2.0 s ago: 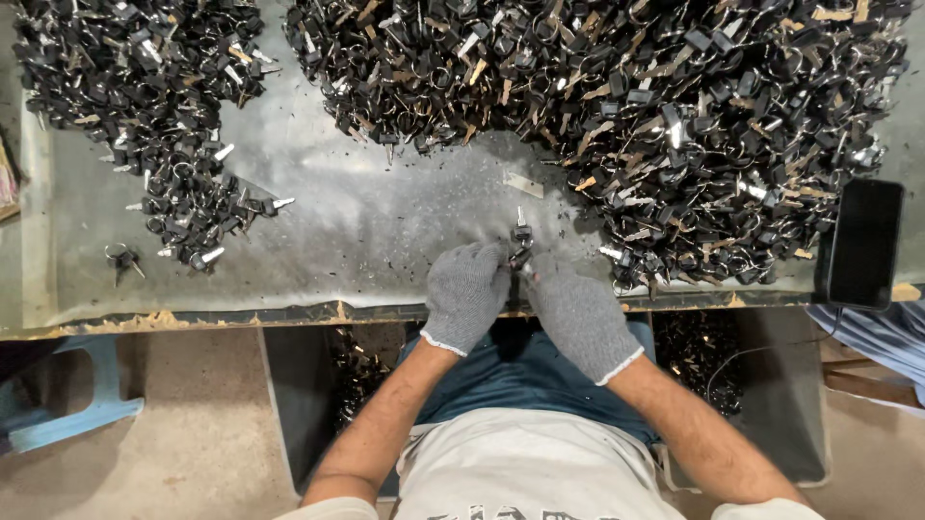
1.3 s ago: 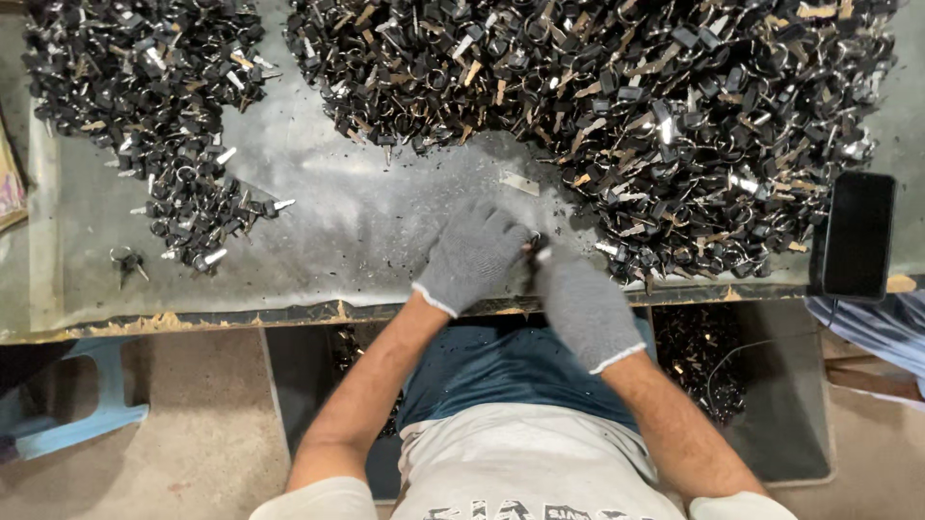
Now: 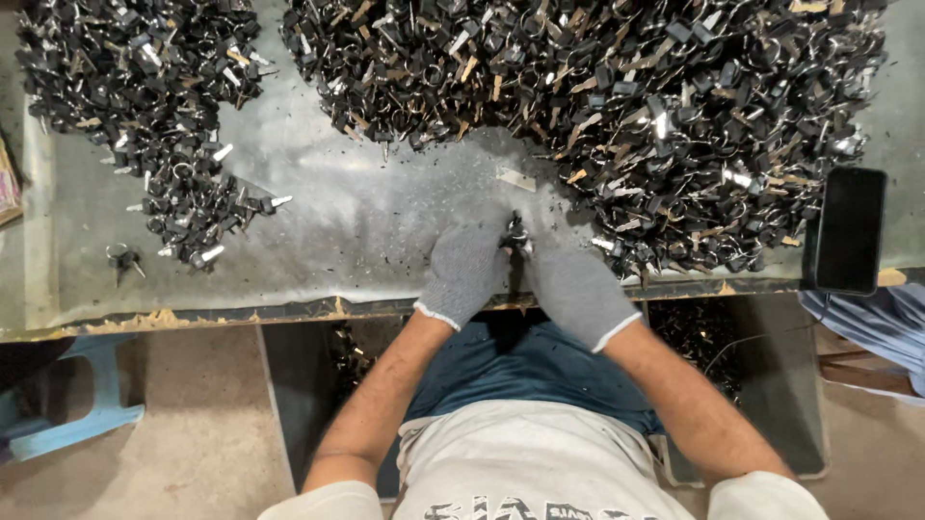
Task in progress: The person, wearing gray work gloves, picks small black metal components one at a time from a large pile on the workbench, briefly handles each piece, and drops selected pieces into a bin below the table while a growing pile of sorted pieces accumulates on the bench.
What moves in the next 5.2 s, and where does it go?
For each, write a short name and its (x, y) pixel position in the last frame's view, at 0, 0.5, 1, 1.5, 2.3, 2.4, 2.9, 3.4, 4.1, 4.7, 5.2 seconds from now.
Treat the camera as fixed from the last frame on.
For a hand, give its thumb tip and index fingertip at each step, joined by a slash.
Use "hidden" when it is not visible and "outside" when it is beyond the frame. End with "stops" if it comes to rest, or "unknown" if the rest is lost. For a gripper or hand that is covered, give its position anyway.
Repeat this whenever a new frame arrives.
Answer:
black-headed keys on a ring: (516, 231) (515, 238) (524, 229) (531, 231) (519, 240) (517, 245) (486, 229) (280, 182) stops
black-headed keys on a ring: hidden hidden hidden hidden hidden hidden hidden hidden (524, 209) (509, 228) (524, 228)
small metal trimming blade: hidden (522, 244) hidden hidden hidden hidden (530, 247) (533, 256) (538, 268) (528, 251) (527, 244)
left hand: (505, 252)/(502, 219) (501, 255)/(502, 228) (501, 257)/(505, 228) (505, 258)/(513, 238) (500, 266)/(515, 235) (502, 265)/(515, 243) (475, 242)/(478, 222) (549, 193)/(549, 186) (509, 213)/(505, 173) (505, 245)/(491, 207) (505, 251)/(509, 231)
right hand: (539, 265)/(549, 218) (524, 260)/(537, 244) (543, 266)/(545, 222) (515, 279)/(530, 270) (532, 272)/(542, 266) (539, 272)/(544, 265) (533, 268)/(547, 263) (541, 291)/(550, 255) (541, 289)/(556, 269) (525, 265)/(552, 210) (527, 265)/(544, 249)

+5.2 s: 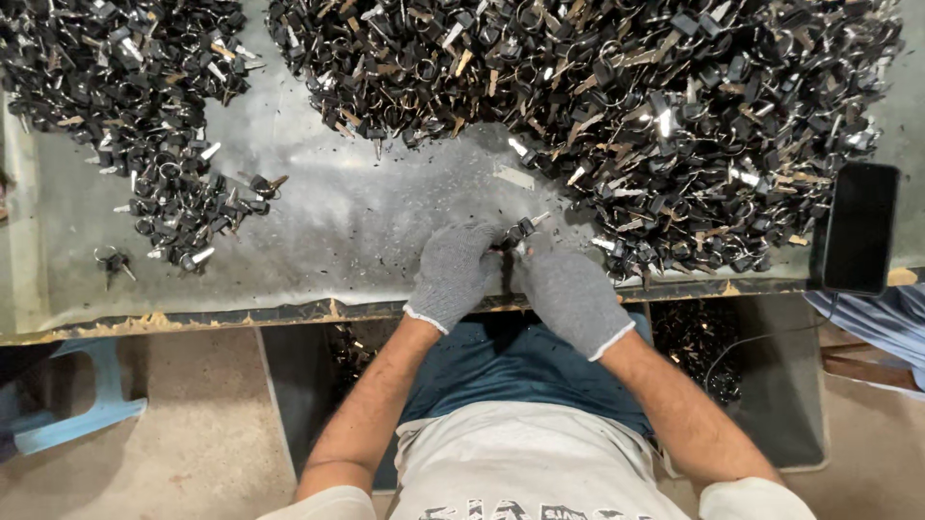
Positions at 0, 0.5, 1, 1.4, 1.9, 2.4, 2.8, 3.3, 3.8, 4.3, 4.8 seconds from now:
small metal trimming blade: (520, 248) (518, 250) (516, 252) (515, 254) (518, 254) (522, 254) (515, 258) (507, 264) (509, 256) (511, 248) (513, 239)
left hand: (498, 256)/(502, 235) (499, 258)/(504, 242) (490, 262)/(504, 237) (495, 258)/(493, 249) (491, 266)/(505, 241) (493, 269)/(499, 246) (502, 264)/(504, 245) (515, 227)/(543, 211) (494, 251)/(499, 234) (500, 252)/(505, 229) (493, 251)/(501, 222)
right hand: (520, 271)/(538, 253) (529, 256)/(546, 250) (525, 276)/(531, 262) (528, 278)/(533, 260) (525, 275)/(530, 266) (511, 283)/(515, 271) (543, 268)/(549, 260) (514, 293)/(532, 278) (524, 261)/(549, 209) (531, 256)/(535, 227) (510, 262)/(520, 257)

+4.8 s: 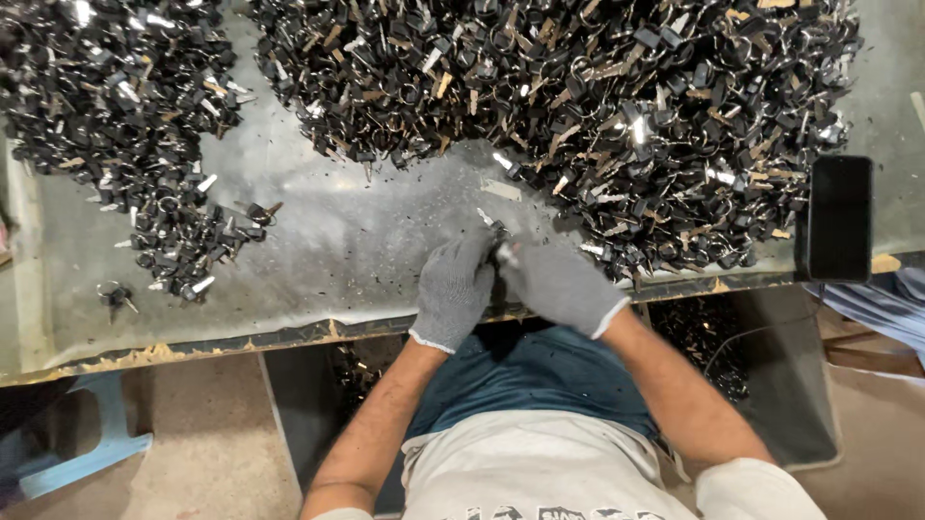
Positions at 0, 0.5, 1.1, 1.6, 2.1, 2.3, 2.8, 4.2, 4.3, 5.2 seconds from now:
black-headed keys on a ring: (497, 233) (509, 252) (268, 203) stops
small metal trimming blade: (504, 253) (509, 262) (514, 274) (517, 255) (521, 258) (522, 260) hidden hidden (506, 264) (515, 269)
left hand: (484, 265)/(490, 237) (494, 276)/(494, 261) (527, 216)/(520, 190) (495, 263)/(486, 243) (494, 266)/(495, 244) (494, 266)/(491, 250) (494, 266)/(494, 248) (488, 269)/(502, 246) (485, 269)/(492, 240) (481, 251)/(469, 228)
right hand: (503, 275)/(512, 270) (529, 276)/(542, 258) (517, 292)/(533, 253) (522, 276)/(531, 257) (530, 273)/(529, 256) (525, 283)/(530, 247) (546, 266)/(547, 230) (533, 277)/(536, 238) (504, 286)/(511, 281) (517, 281)/(529, 275)

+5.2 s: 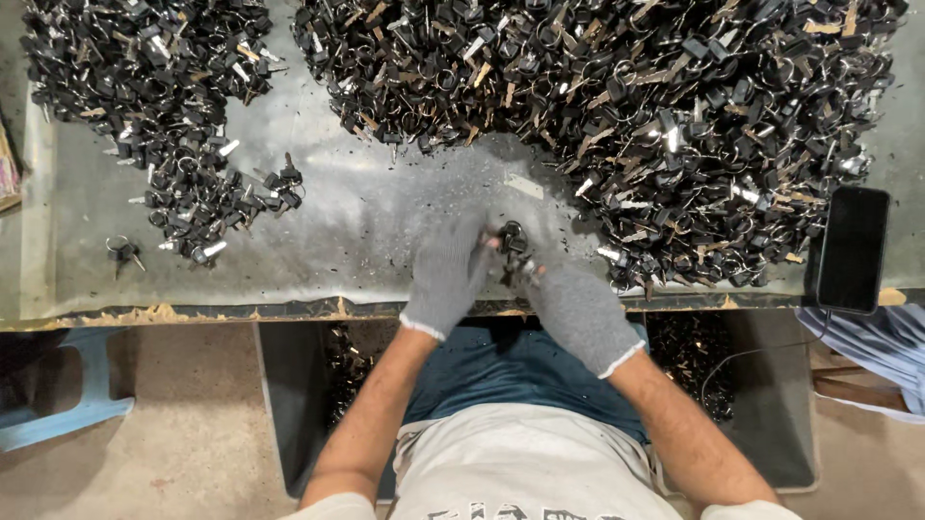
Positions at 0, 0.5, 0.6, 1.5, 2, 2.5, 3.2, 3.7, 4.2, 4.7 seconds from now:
black-headed keys on a ring: (512, 241) (511, 241) (515, 241) (515, 237) (527, 227) (525, 256) (433, 223) (286, 182) stops
black-headed keys on a ring: hidden hidden hidden hidden hidden hidden hidden (554, 180) (559, 234) (524, 226)
small metal trimming blade: (529, 267) (535, 253) (527, 252) (530, 249) (533, 257) (537, 265) (537, 258) (542, 263) hidden hidden
left hand: (499, 246)/(488, 222) (500, 257)/(507, 235) (504, 256)/(509, 240) (504, 253)/(510, 228) (504, 259)/(518, 235) (506, 267)/(503, 255) (469, 234)/(466, 230) (539, 178)/(549, 140) (543, 237)/(553, 219) (513, 255)/(517, 239)
right hand: (530, 279)/(542, 275) (536, 274)/(551, 235) (546, 271)/(556, 235) (531, 254)/(540, 234) (546, 278)/(559, 216) (539, 286)/(552, 276) (533, 275)/(550, 217) (538, 282)/(557, 252) (537, 291)/(540, 273) (554, 266)/(559, 249)

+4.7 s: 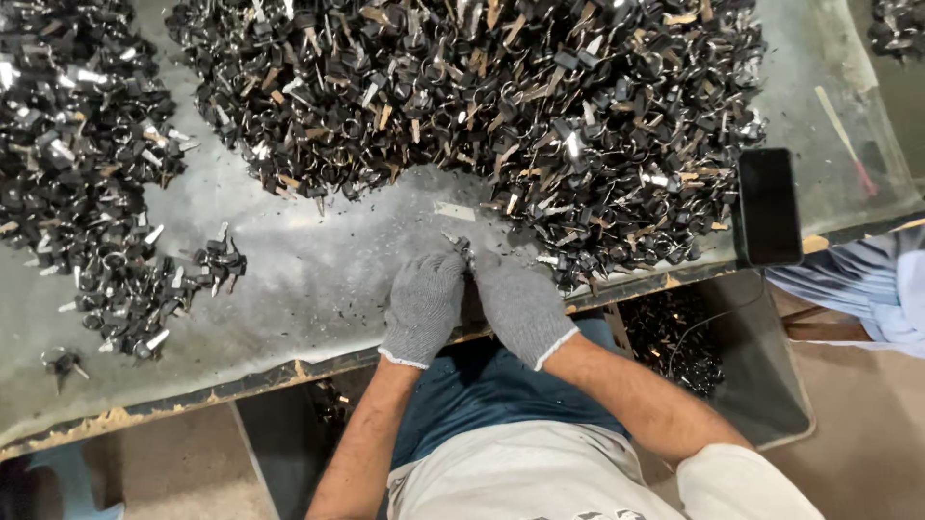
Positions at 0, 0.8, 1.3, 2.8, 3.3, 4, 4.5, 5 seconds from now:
black-headed keys on a ring: (462, 248) (468, 245) (467, 243) (477, 257) (459, 260) (460, 255) (467, 261) (477, 262)
left hand: (458, 279)/(458, 262) (455, 275)/(456, 256) (453, 285)/(462, 259) (446, 267)/(439, 231) (455, 286)/(453, 256) (459, 281)/(463, 256) (453, 283)/(459, 262) (452, 285)/(460, 264)
right hand: (499, 281)/(501, 263) (487, 281)/(478, 245) (487, 285)/(485, 257) (502, 289)/(505, 280) (492, 287)/(498, 257) (484, 289)/(476, 250) (492, 280)/(491, 239) (483, 290)/(490, 276)

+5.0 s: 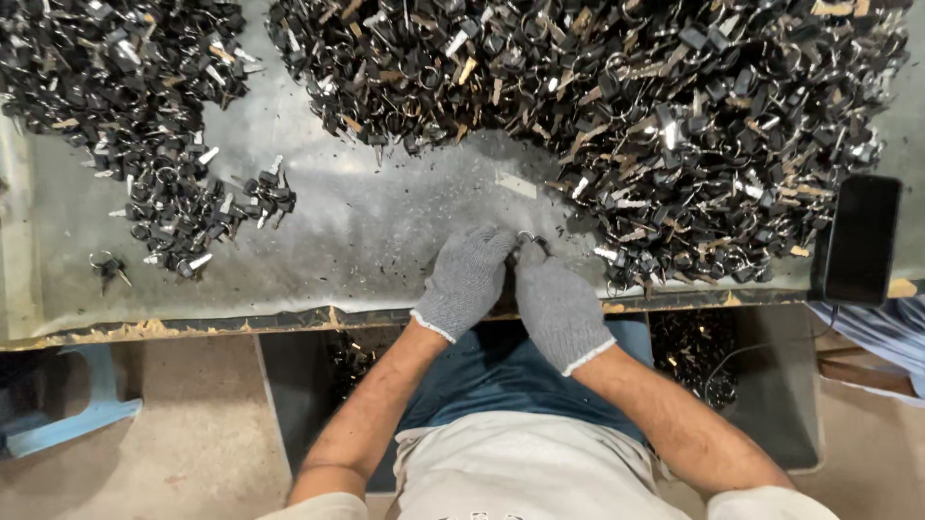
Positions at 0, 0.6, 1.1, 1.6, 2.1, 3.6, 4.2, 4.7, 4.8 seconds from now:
black-headed keys on a ring: (529, 241) (521, 251) (519, 241) (513, 254) (306, 187) stops
black-headed keys on a ring: hidden hidden hidden hidden (560, 197) (512, 253) (532, 245) (516, 249) (519, 246)
left hand: (498, 260)/(511, 240) (500, 260)/(500, 249) (497, 262)/(513, 246) (496, 268)/(499, 247) (548, 209)/(547, 180) (499, 267)/(501, 247) (534, 246)/(524, 215) (503, 261)/(504, 240) (501, 259)/(503, 239)
right hand: (529, 271)/(538, 257) (537, 288)/(540, 276) (523, 279)/(531, 271) (532, 276)/(552, 222) (546, 287)/(566, 232) (520, 263)/(545, 222) (540, 301)/(550, 280) (526, 276)/(548, 224) (542, 270)/(554, 249)

